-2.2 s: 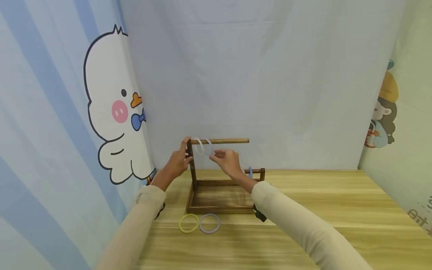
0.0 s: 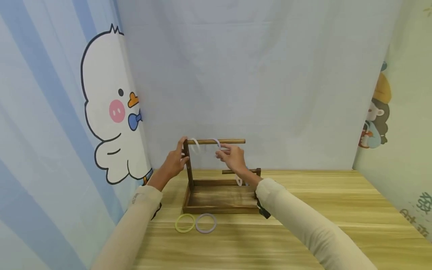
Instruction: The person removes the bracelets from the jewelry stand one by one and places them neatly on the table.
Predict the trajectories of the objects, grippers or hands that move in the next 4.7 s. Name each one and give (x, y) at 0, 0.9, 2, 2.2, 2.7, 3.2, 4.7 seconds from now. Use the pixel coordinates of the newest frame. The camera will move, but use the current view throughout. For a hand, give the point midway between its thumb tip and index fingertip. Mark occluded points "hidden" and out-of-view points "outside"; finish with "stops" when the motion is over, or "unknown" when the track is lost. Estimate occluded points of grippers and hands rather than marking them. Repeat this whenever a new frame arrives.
pale lavender bracelet: (215, 147) (226, 148) (241, 147) (243, 147) (246, 147) (249, 153) (232, 179)
right hand: (215, 147) (225, 147) (241, 147) (245, 146) (249, 147) (251, 152) (237, 177)

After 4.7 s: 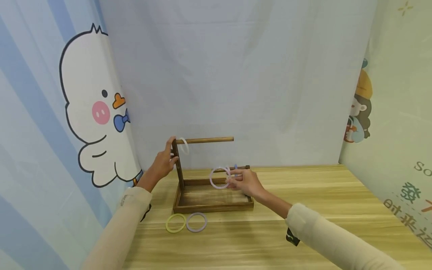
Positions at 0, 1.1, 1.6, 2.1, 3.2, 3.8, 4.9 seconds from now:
pale lavender bracelet: (219, 178) (218, 204) (216, 214) (217, 216) (215, 221) stops
right hand: (224, 175) (223, 198) (220, 207) (220, 209) (221, 213) (222, 213) (212, 197)

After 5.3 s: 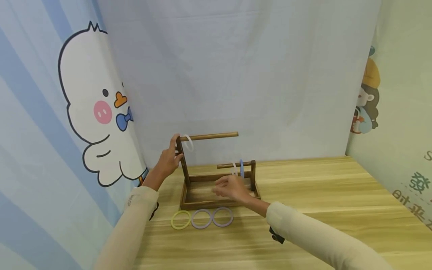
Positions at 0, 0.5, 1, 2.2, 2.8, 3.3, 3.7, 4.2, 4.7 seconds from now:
white bracelet: (189, 143) (189, 143) (189, 143) (189, 143) (186, 143) (187, 142) (192, 143) (199, 143) (205, 143)
right hand: (212, 184) (208, 173) (204, 168) (190, 149) (185, 146) (187, 145) (192, 145) (198, 144) (205, 144)

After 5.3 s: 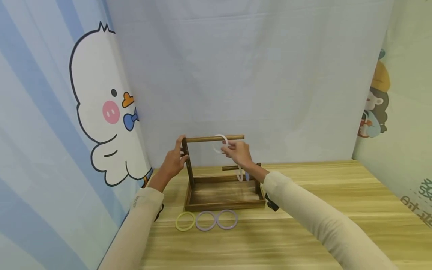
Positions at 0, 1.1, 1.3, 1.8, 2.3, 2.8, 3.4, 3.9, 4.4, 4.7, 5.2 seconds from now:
white bracelet: (221, 144) (236, 143) (238, 144) (243, 144) (247, 144) (248, 148) (245, 157) (245, 169) (247, 185) (248, 195) (248, 208)
right hand: (219, 145) (233, 144) (236, 144) (241, 144) (245, 146) (247, 149) (244, 157) (245, 169) (247, 183) (248, 192) (248, 204)

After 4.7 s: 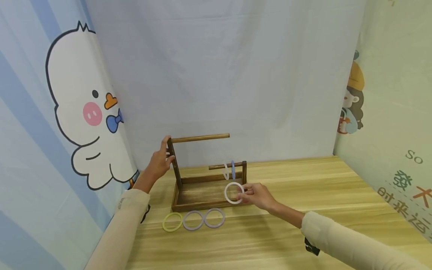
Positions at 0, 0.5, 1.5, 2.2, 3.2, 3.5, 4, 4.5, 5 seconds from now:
white bracelet: (234, 193) (234, 205) (234, 213) stops
right hand: (234, 190) (235, 201) (236, 205) (237, 206) (233, 197) (229, 189) (225, 180) (224, 176) (221, 172)

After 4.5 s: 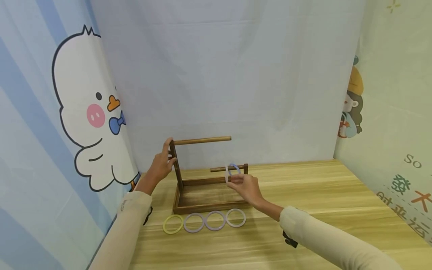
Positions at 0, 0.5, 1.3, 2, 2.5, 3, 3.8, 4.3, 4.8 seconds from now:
pale pink bracelet: (227, 174) (227, 174) (223, 175) (218, 175) (210, 176) (204, 180) (200, 195) (197, 202) (193, 211)
right hand: (225, 178) (222, 174) (225, 172) (220, 172) (213, 174) (208, 177) (205, 189) (202, 195) (199, 203)

